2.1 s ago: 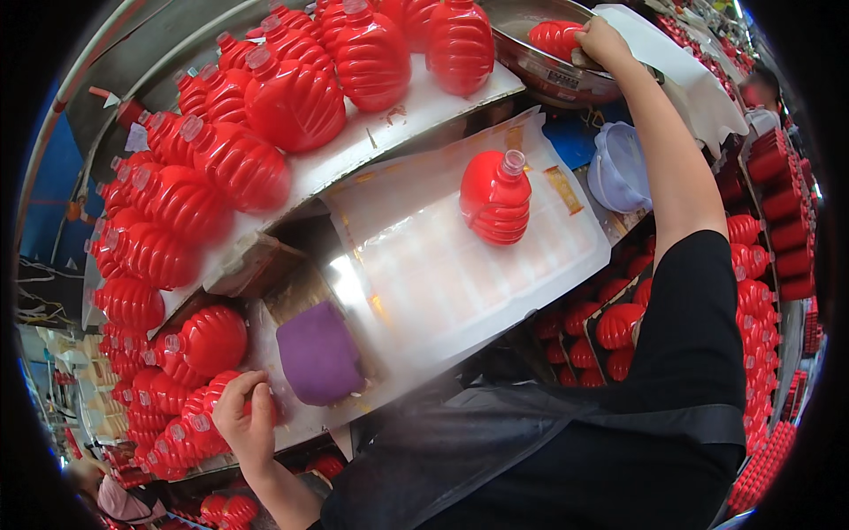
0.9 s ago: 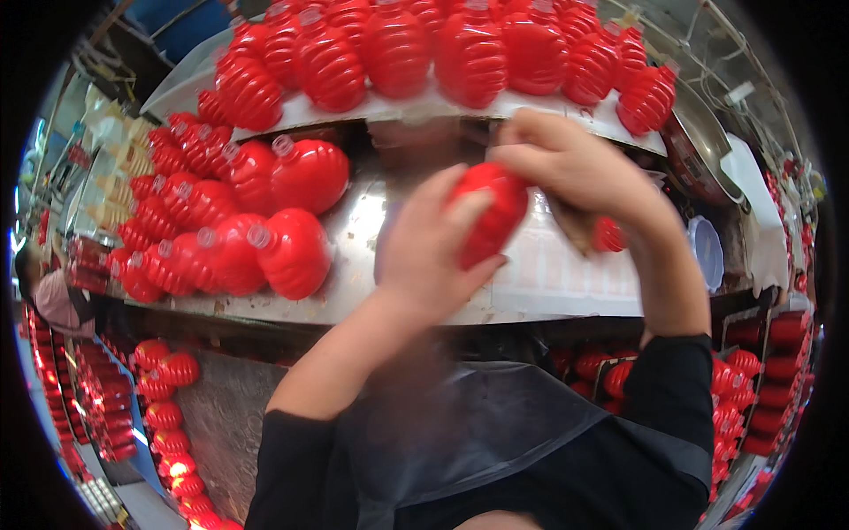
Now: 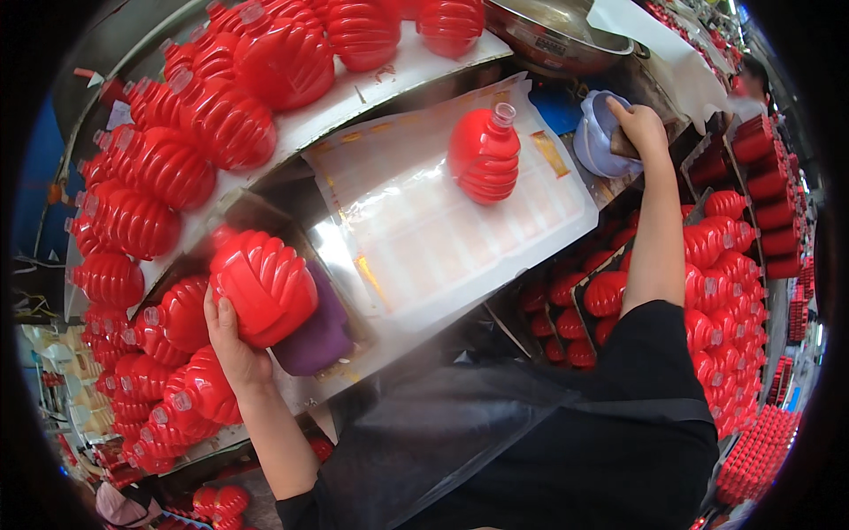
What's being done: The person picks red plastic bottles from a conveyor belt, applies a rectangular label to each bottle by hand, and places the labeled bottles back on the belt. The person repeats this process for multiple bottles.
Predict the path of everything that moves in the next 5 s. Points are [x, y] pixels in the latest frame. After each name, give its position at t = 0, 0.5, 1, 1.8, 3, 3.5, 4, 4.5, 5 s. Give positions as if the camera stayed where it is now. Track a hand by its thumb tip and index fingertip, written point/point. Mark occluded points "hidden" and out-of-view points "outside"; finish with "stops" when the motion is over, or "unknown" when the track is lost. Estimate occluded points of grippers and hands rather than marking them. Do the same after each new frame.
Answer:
brown flat scraper: [624, 143] [609, 202] [582, 274] hidden [368, 314] [361, 316] [366, 305] [356, 300] [331, 217]
gold rectangular label: [550, 154] [551, 181] [556, 218] [252, 277] [258, 282] stops
left hand: [218, 297]/[216, 274] [213, 291]/[223, 268] [247, 288]/[225, 263] [249, 263]/[227, 250] [249, 304]/[233, 263] [269, 300]/[249, 265] [235, 301]/[212, 258] [272, 296]/[224, 255] [276, 295]/[222, 256]
right hand: [611, 107]/[620, 112] [560, 219]/[555, 203] [569, 233]/[567, 228] [310, 314]/[274, 300] [293, 287]/[279, 221] [292, 293]/[272, 217] [282, 269]/[271, 221] [273, 272]/[257, 215] [279, 158]/[283, 190]

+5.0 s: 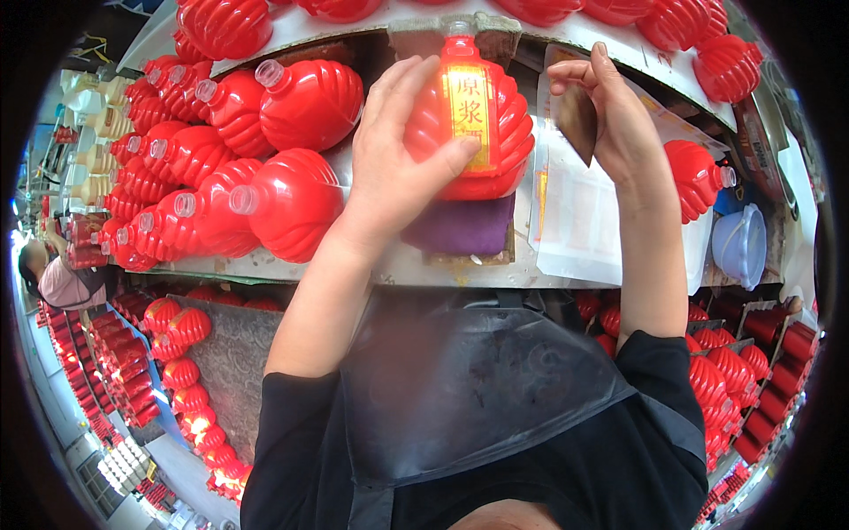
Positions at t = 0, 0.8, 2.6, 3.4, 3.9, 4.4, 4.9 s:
red ribbed plastic bottle: [470, 126] [469, 123] [478, 156] [466, 124] [467, 120] [469, 130] [468, 120]
brown flat scraper: [576, 122] [506, 168] [575, 158] [465, 197] [489, 195] [466, 62] [445, 223]
gold rectangular label: [468, 118] [471, 116] [481, 177] [470, 121] [470, 117] [478, 133] [473, 122]
left hand: [471, 145]/[430, 63] [438, 118]/[431, 64] [478, 149]/[442, 55] [421, 59]/[433, 55] [414, 90]/[418, 61] [464, 139]/[414, 70] [417, 96]/[425, 70]
right hand: [577, 36]/[540, 60] [532, 182]/[525, 176] [544, 52]/[509, 78] [490, 217]/[476, 210] [494, 190]/[484, 174] [469, 42]/[460, 14] [491, 211]/[482, 206]

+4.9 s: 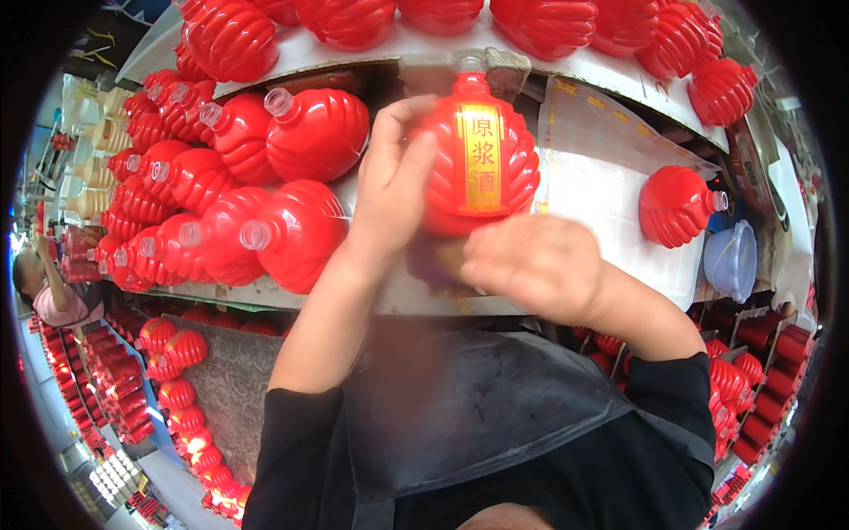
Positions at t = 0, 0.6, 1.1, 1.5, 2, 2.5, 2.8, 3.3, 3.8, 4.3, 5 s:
red ribbed plastic bottle: [475, 156] [476, 174] [476, 187] [477, 190] [466, 178] [453, 179] [461, 213] [284, 407] [202, 389] [192, 381] [192, 381]
brown flat scraper: [454, 260] [531, 94] [542, 130] [545, 173] [547, 157] [476, 190] [540, 156] [493, 153] [609, 129] [668, 181] [714, 236]
gold rectangular label: [480, 158] [483, 185] [487, 205] [493, 215] [477, 192] [462, 148] [378, 257] [280, 400] hidden hidden hidden
left hand: [426, 132]/[434, 104] [439, 110]/[449, 97] [437, 144]/[446, 118] [470, 169]/[448, 126] [463, 109]/[449, 80] [434, 99]/[422, 99] [466, 141]/[452, 133] [252, 392]/[244, 395] [189, 390]/[192, 395] [181, 380]/[179, 382] [145, 283]/[145, 267]
right hand: [498, 247]/[491, 244] [529, 100]/[534, 65] [544, 125]/[557, 83] [544, 166]/[557, 132] [544, 156]/[556, 115] [491, 189]/[484, 154] [548, 135]/[546, 105] [499, 132]/[470, 89] [588, 61]/[574, 84] [733, 174]/[731, 169] [717, 179]/[716, 183]

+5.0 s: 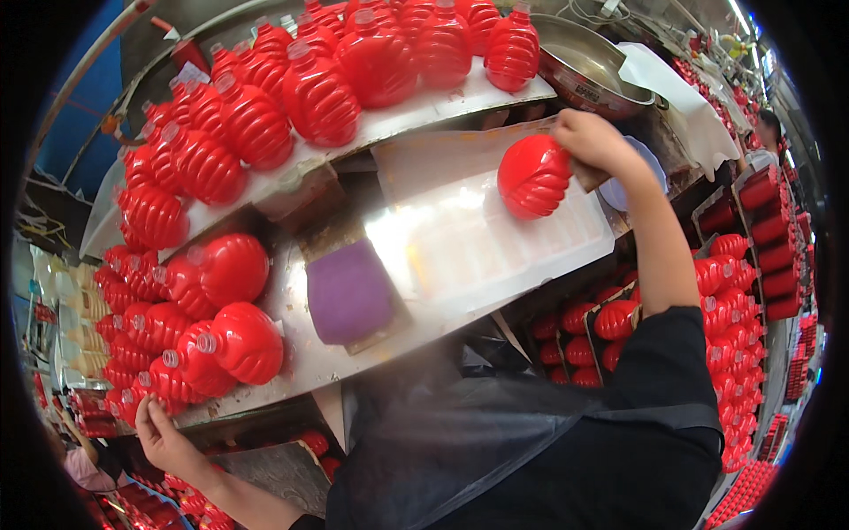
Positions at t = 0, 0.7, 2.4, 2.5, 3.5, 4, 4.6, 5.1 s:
red ribbed plastic bottle: [535, 175] [594, 62] [333, 255] [334, 253] [324, 247] [332, 247] [333, 243] [324, 249]
brown flat scraper: [589, 172] [618, 80] [467, 248] [485, 236] [535, 265] [559, 280] [479, 271] [382, 260]
gold rectangular label: hidden [542, 147] [542, 147] [542, 147] [529, 234] [514, 250] [323, 241] [326, 248]
left hand: [150, 407]/[147, 396] [335, 303]/[336, 293] [328, 252]/[290, 218] [323, 246]/[290, 216] [309, 258]/[275, 232] [333, 269]/[285, 234] [326, 233]/[296, 213] [345, 262]/[282, 222]
right hand: [557, 126]/[562, 129] [609, 51]/[607, 62] [425, 203]/[429, 188] [458, 194]/[460, 180] [531, 276]/[534, 246] [518, 248]/[520, 254] [366, 267]/[346, 259] [342, 236]/[313, 215]

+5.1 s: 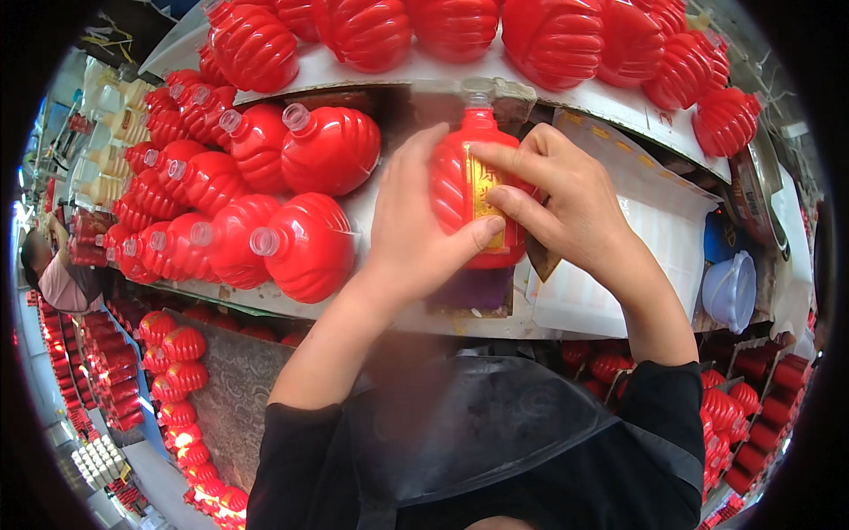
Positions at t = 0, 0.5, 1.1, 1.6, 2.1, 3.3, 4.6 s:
brown flat scraper: [543, 249] [552, 245] [559, 275] [549, 270] [556, 270] [512, 169] [553, 208]
gold rectangular label: [487, 196] [487, 182] [489, 204] [491, 206] [493, 207] [497, 220] [490, 195]
left hand: [495, 221]/[436, 129] [488, 218]/[471, 140] [471, 201]/[453, 134] [487, 199]/[456, 131] [472, 194]/[449, 128] [482, 209]/[454, 129] [460, 125]/[462, 111]
right hand: [509, 192]/[488, 147] [507, 195]/[492, 142] [515, 209]/[518, 134] [501, 207]/[514, 129] [505, 204]/[513, 128] [519, 161]/[502, 127] [486, 132]/[490, 145]

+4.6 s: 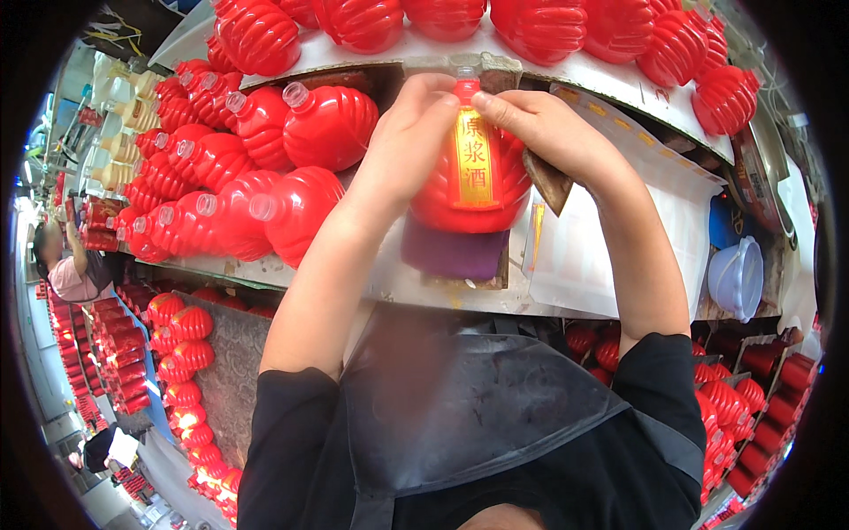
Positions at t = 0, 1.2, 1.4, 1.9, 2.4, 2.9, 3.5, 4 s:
brown flat scraper: [548, 180] [558, 199] [562, 188] [556, 196] [553, 212] [542, 251] [539, 252] [536, 254]
left hand: [451, 98]/[455, 87] [483, 154]/[451, 94] [487, 163]/[450, 91] [489, 175]/[457, 95] [481, 167]/[460, 95] [480, 185]/[448, 108] [484, 188]/[447, 107] [480, 180]/[444, 105]
right hand: [476, 105]/[485, 121] [485, 136]/[483, 114] [490, 128]/[488, 103] [493, 129]/[487, 95] [506, 135]/[496, 95] [489, 192]/[513, 108] [492, 183]/[513, 107] [485, 187]/[515, 110]

